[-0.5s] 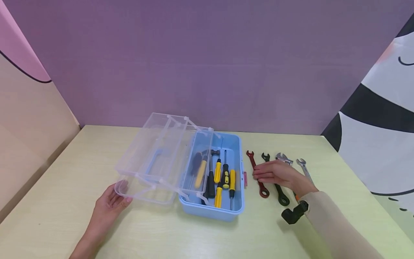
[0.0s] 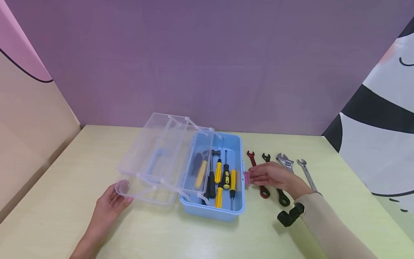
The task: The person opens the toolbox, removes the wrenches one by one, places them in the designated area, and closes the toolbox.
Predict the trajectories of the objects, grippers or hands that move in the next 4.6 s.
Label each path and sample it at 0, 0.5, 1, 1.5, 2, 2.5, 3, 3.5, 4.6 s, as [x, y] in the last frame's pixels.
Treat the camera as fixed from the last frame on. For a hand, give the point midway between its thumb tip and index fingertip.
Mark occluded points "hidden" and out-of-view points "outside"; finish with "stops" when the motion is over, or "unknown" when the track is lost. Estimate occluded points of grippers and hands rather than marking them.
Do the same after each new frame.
blue toolbox with clear lid: [195, 172] [195, 172] [195, 171] [196, 170] [196, 171] [195, 170] [197, 169] [200, 167] [205, 167]
left hand: [141, 186] [141, 186] [141, 188] [141, 187] [140, 186] [138, 181] [136, 172] [142, 163] [178, 158]
right hand: [257, 169] [259, 164] [248, 165] [253, 165] [246, 165] [246, 165] [247, 165] stops

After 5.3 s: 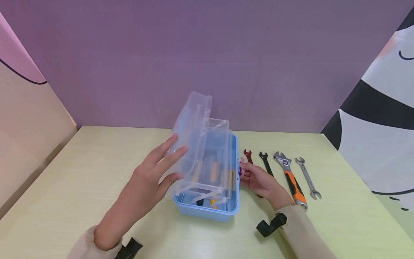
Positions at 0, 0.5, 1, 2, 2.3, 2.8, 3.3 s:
left hand: [193, 162] [206, 166] [224, 180] [235, 193] stops

